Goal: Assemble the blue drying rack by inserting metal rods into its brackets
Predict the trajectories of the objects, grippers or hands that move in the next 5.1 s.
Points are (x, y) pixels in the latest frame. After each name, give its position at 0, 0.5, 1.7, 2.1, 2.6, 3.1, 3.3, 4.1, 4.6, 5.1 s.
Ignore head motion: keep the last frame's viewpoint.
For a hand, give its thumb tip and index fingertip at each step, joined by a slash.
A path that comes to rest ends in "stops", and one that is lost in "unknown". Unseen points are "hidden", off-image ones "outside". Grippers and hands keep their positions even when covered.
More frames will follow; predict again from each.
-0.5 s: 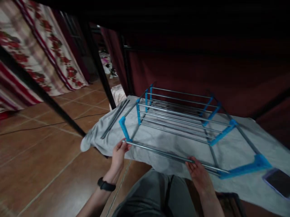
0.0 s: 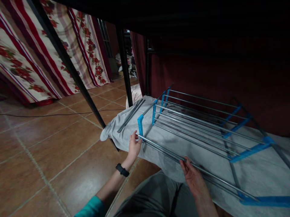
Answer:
silver metal rod: (174, 155) (174, 153) (174, 154) (174, 155) (175, 155) (175, 155) (175, 155) (178, 159) stops
left hand: (142, 139)/(138, 131) (144, 132)/(144, 128) (141, 132)/(143, 130) stops
right hand: (187, 162)/(187, 159) (188, 161)/(189, 158) (189, 160)/(189, 158) (180, 159)/(176, 157) (143, 134)/(142, 129) (145, 134)/(142, 132) (145, 135)/(142, 133) (145, 138)/(144, 139) stops

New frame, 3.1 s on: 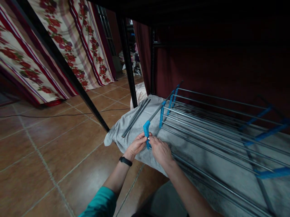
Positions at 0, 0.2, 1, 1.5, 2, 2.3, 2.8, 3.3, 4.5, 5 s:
silver metal rod: (186, 163) (186, 163) (190, 168) (189, 168) (189, 168) (190, 169) (190, 170) (190, 168) (191, 165) (220, 181)
metal drying rack with blue brackets: (201, 130) (201, 130) (201, 129) (200, 130) (200, 130) (201, 130) (201, 130) (201, 130) hidden (210, 131)
right hand: (152, 143)/(149, 139) (153, 143)/(149, 140) (152, 146)/(151, 146) (152, 146)/(152, 145) (151, 146)/(151, 146) (151, 146)/(151, 146) (151, 146)/(151, 146) (152, 147)/(154, 145) (207, 183)/(199, 169) unknown

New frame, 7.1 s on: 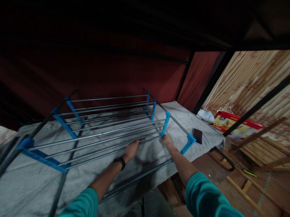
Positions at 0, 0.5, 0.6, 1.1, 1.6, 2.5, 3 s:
metal drying rack with blue brackets: (119, 131) (119, 131) (119, 131) (120, 132) (120, 133) (122, 135) (123, 136)
left hand: (137, 146)/(140, 144) (138, 146)/(140, 144) (138, 146)/(141, 144) (138, 145)/(140, 144) (134, 148)/(139, 144) (122, 159)/(123, 154) unknown

